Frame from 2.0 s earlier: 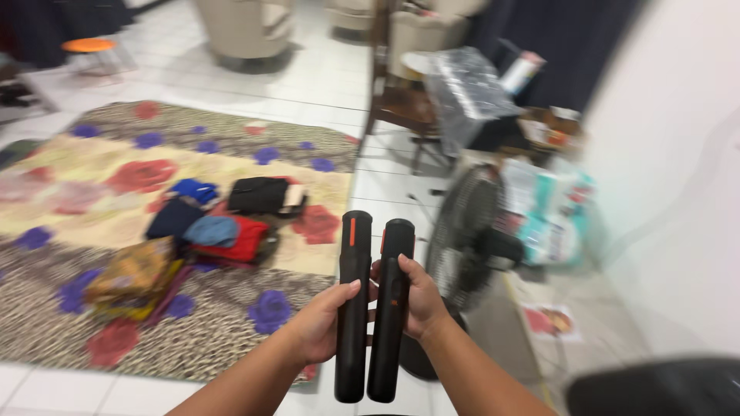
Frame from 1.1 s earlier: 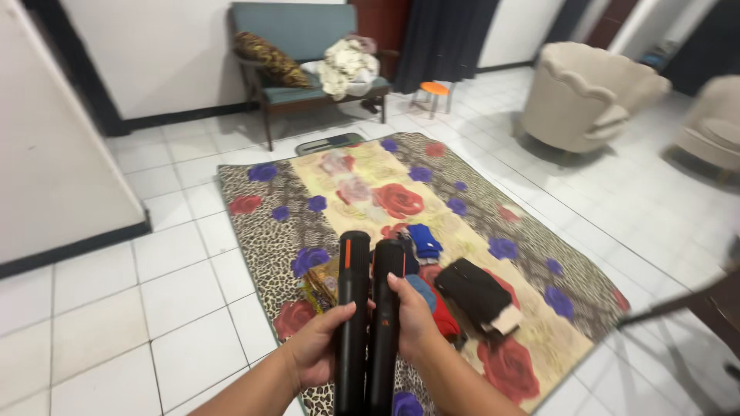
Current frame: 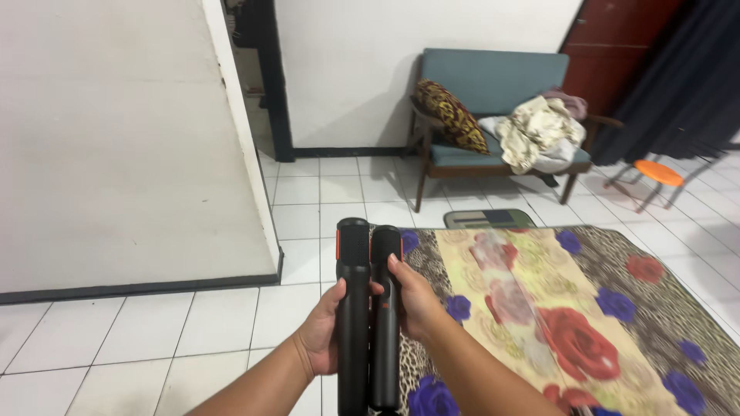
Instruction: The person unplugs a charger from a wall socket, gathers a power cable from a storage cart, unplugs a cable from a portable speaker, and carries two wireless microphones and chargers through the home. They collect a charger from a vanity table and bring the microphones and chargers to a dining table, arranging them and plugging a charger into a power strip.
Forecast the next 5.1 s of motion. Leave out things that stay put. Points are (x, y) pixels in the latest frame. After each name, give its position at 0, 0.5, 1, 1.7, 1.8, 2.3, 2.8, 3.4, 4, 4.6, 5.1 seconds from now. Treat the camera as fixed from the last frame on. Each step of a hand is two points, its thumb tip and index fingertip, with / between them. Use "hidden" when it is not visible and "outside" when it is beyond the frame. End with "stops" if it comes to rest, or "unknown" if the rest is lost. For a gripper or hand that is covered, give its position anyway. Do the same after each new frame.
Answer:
black wireless microphone: (354, 314) (354, 172) (327, 100) (315, 49) (308, 47) (267, 27) (228, 20) (172, 10) outside outside outside
black wireless microphone: (386, 319) (373, 181) (344, 112) (325, 59) (318, 57) (277, 40) (237, 27) (184, 23) outside outside outside
left hand: (344, 277)/(378, 291) (344, 152)/(366, 161) (322, 82)/(338, 92) (305, 37)/(318, 44) (299, 35)/(311, 42) (259, 16)/(269, 22) (218, 11)/(229, 15) (162, 2)/(174, 6) outside outside outside
right hand: (392, 254)/(376, 263) (371, 146)/(361, 153) (347, 89)/(346, 86) (322, 41)/(318, 41) (314, 39)/(310, 40) (274, 26)/(270, 26) (233, 12)/(227, 12) (182, 10)/(175, 12) outside outside (203, 1)/(207, 3)

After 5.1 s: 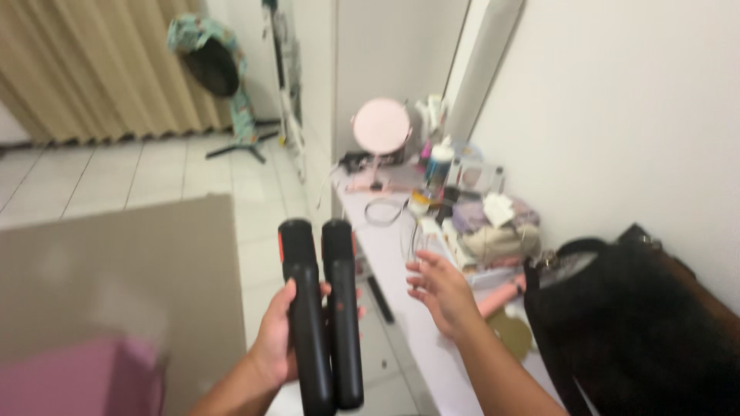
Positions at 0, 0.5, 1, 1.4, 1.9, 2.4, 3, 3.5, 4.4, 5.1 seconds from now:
black wireless microphone: (306, 318) (353, 202) (396, 161) (401, 165) (395, 163) (375, 149) (359, 129) (347, 136) (355, 152) (387, 160)
black wireless microphone: (342, 314) (377, 207) (413, 170) (416, 175) (410, 172) (393, 156) (379, 134) (369, 140) (376, 157) (404, 168)
large white charger with gray cable: (495, 211) (495, 211) (494, 212) (488, 214) (487, 207) (519, 196) (565, 181) (720, 220) (501, 215) (498, 222)
small white charger with white cable: (504, 205) (504, 205) (495, 200) (496, 202) (493, 196) (492, 197) (590, 163) (555, 175) (508, 192) (522, 225)
left hand: (291, 279)/(324, 290) (345, 176)/(368, 189) (399, 146)/(411, 159) (406, 152)/(415, 165) (400, 147)/(410, 159) (375, 130)/(389, 144) (354, 110)/(373, 121) (339, 116)/(360, 127) (349, 131)/(368, 143) (387, 141)/(400, 154)
right hand: (425, 267)/(419, 256) (495, 217)/(504, 214) (489, 225)/(508, 214) (480, 226)/(513, 214) (479, 220)/(516, 200) (481, 218)/(503, 206) (580, 166)/(592, 166) outside (492, 205)/(523, 200) (526, 241)/(529, 247)

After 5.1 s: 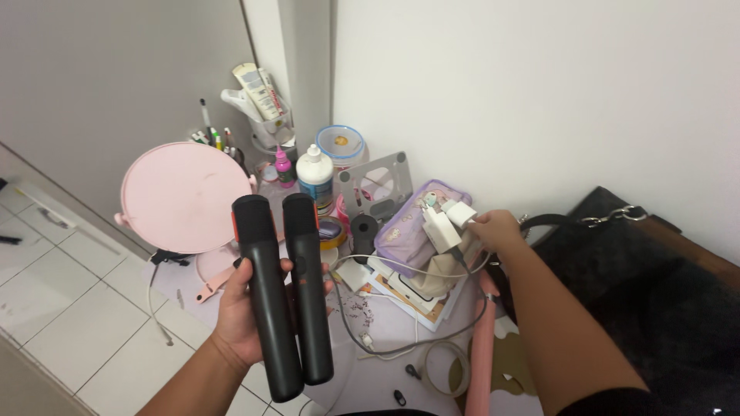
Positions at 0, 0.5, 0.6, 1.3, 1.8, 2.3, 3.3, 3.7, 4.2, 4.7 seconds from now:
black wireless microphone: (268, 297) (321, 298) (324, 302) (325, 312) (318, 317) (322, 307) (351, 292) (297, 323) (314, 400) outside
black wireless microphone: (309, 289) (357, 292) (360, 296) (361, 305) (354, 310) (359, 299) (388, 273) (336, 300) (363, 362) (332, 400)
large white charger with gray cable: (441, 231) (441, 231) (441, 231) (441, 231) (438, 231) (533, 163) outside outside outside (380, 329)
left hand: (242, 257)/(285, 267) (300, 255)/(338, 269) (303, 259)/(341, 272) (304, 269)/(341, 282) (299, 273)/(336, 286) (299, 262)/(338, 275) (316, 260)/(359, 263) (255, 297)/(305, 294) (268, 375)/(327, 354) (235, 381)/(303, 378)
right hand: (470, 227)/(472, 228) (469, 229)/(469, 234) (471, 231)/(471, 236) (463, 231)/(461, 235) (447, 219)/(463, 212) (535, 174)/(517, 171) outside outside outside (386, 345)/(376, 332)

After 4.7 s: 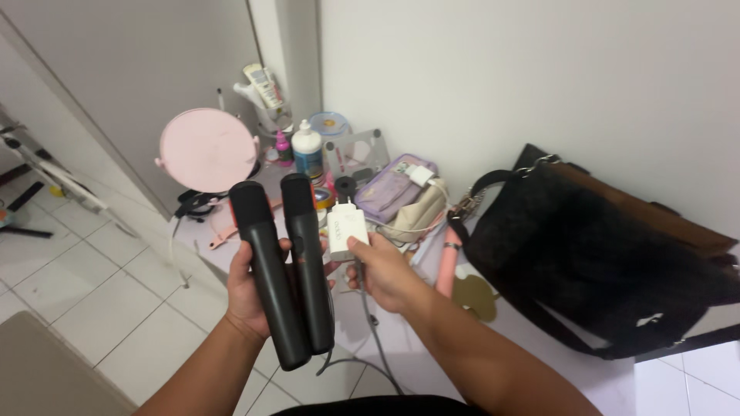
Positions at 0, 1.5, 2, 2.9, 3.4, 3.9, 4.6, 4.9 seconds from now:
black wireless microphone: (271, 275) (183, 213) (188, 200) (207, 200) (195, 203) (171, 240) (115, 272) (134, 326)
black wireless microphone: (308, 263) (221, 197) (223, 182) (239, 183) (228, 185) (205, 217) (165, 252) (185, 314)
large white charger with gray cable: (347, 231) (261, 196) (259, 179) (273, 179) (263, 179) (242, 206) (220, 238) (246, 303)
small white charger with white cable: (420, 174) (420, 174) (420, 174) (446, 143) (340, 245) (311, 267) (316, 249) (357, 366)
left hand: (241, 241)/(287, 245) (150, 189)/(196, 195) (150, 179)/(196, 182) (168, 175)/(213, 179) (154, 179)/(200, 181) (124, 220)/(175, 215) (72, 237)/(133, 239) (104, 278)/(157, 292)
right hand: (351, 239)/(345, 237) (388, 263)/(386, 262) (406, 226)/(409, 229) (433, 155)/(443, 144) (339, 261)/(341, 255) (302, 273)/(304, 273) (315, 276)/(318, 246) (361, 372)/(363, 336)

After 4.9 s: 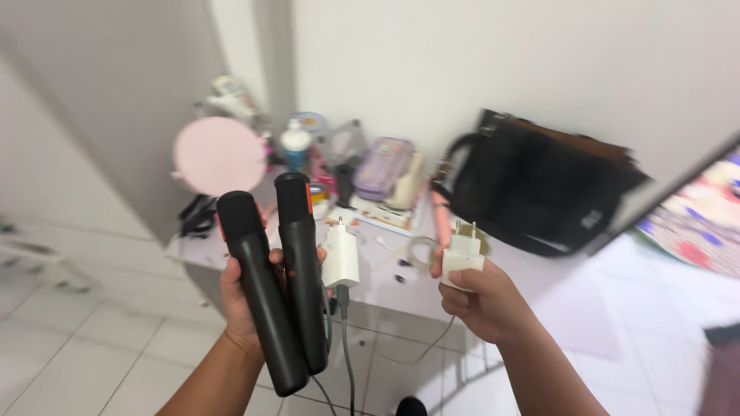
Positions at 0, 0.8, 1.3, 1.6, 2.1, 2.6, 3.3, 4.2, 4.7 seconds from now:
black wireless microphone: (264, 292) outside outside outside outside outside outside outside outside
black wireless microphone: (303, 273) outside outside outside outside outside outside outside outside
large white charger with gray cable: (341, 258) outside outside outside outside outside outside outside outside
small white charger with white cable: (462, 261) outside outside outside outside outside outside outside outside
left hand: (227, 257)/(273, 260) (731, 368)/outside outside outside outside outside outside outside outside
right hand: (455, 276)/(441, 256) outside outside outside outside outside outside outside outside

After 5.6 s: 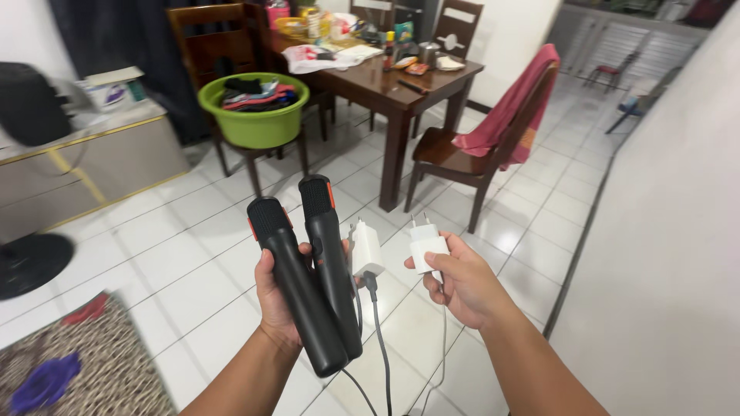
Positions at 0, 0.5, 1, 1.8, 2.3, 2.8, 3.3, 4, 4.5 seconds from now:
black wireless microphone: (298, 287) (410, 160) (478, 104) (596, 92) (620, 67) (616, 53) (587, 36) (538, 23) (502, 15)
black wireless microphone: (331, 266) (432, 151) (497, 102) (613, 91) (635, 65) (628, 50) (595, 32) (542, 20) (502, 11)
large white charger with gray cable: (367, 250) (454, 143) (517, 99) (631, 90) (651, 63) (641, 48) (604, 29) (546, 16) (504, 7)
small white charger with white cable: (428, 248) (489, 150) (542, 120) (654, 106) (666, 81) (655, 58) (613, 41) (554, 19) (505, 5)
left hand: (267, 249)/(302, 254) (391, 135)/(414, 140) (470, 84)/(487, 92) (588, 78)/(605, 82) (615, 53)/(629, 57) (610, 42)/(623, 44) (581, 26)/(589, 29) (532, 16)/(537, 17) (498, 8)/(499, 9)
right hand: (430, 254)/(423, 233) (491, 151)/(484, 146) (543, 117)/(543, 115) (654, 104)/(651, 106) (664, 80)/(663, 81) (656, 58)/(651, 59) (614, 39)/(610, 39) (557, 19)/(550, 19) (508, 7)/(503, 7)

